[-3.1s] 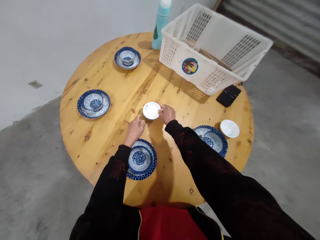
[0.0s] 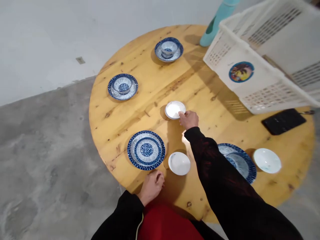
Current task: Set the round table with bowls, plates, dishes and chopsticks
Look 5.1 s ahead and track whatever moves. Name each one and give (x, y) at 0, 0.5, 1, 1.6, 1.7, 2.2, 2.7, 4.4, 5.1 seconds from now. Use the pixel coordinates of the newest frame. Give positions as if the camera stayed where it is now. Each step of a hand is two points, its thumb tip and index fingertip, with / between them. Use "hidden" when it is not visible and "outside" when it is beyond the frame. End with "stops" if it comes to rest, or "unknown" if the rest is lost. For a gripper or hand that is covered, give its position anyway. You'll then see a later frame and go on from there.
small white dish: hidden (177, 108) (163, 146) (152, 206) (148, 208) (108, 194) (74, 164) (127, 111) (129, 112)
left hand: (162, 176)/(163, 180) (161, 179)/(162, 185) (152, 158)/(153, 150) (144, 211)/(143, 209) (142, 214)/(139, 213) (97, 201)/(99, 201) (62, 167)/(67, 169) (120, 110)/(120, 109) (122, 110)/(121, 109)

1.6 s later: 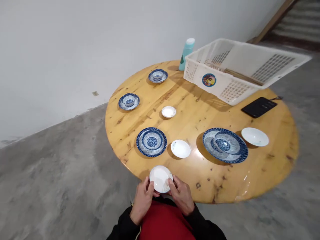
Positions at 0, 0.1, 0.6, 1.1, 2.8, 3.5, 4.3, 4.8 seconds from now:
small white dish: (161, 179) (158, 181) (124, 171) (98, 153) (134, 117) stops
left hand: (155, 180)/(154, 185) (153, 183)/(152, 188) (117, 174)/(118, 179) (91, 153)/(93, 158) (129, 117)/(129, 117) stops
right hand: (168, 178)/(168, 185) (165, 181)/(166, 188) (129, 172)/(132, 178) (100, 156)/(103, 160) unknown

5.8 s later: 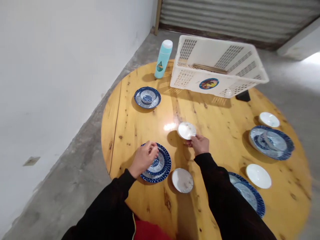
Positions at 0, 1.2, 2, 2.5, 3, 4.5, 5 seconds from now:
small white dish: (186, 131) (143, 118) (144, 118) (145, 113) stops
left hand: (157, 148)/(158, 149) (139, 122)/(138, 122) (139, 123)/(138, 121) (130, 126)/(128, 123) (124, 156)/(125, 149) outside outside
right hand: (191, 139)/(189, 137) (150, 122)/(148, 122) (150, 123)/(149, 121) (155, 120)/(156, 119) (168, 185)/(167, 181) outside unknown

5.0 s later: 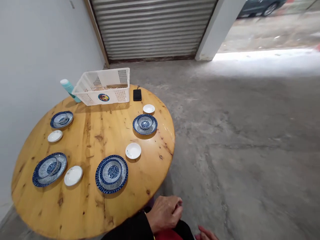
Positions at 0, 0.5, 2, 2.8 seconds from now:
left hand: (179, 209)/(183, 206) (212, 162)/(213, 161) (192, 101)/(191, 101) (168, 94)/(167, 97)

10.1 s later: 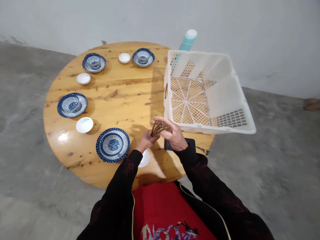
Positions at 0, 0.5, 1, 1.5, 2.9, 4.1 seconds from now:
right hand: (157, 132)/(153, 121) (165, 126)/(158, 123) (163, 127)/(156, 123) (158, 127)/(153, 126) (161, 123)/(157, 123) (161, 128)/(153, 124)

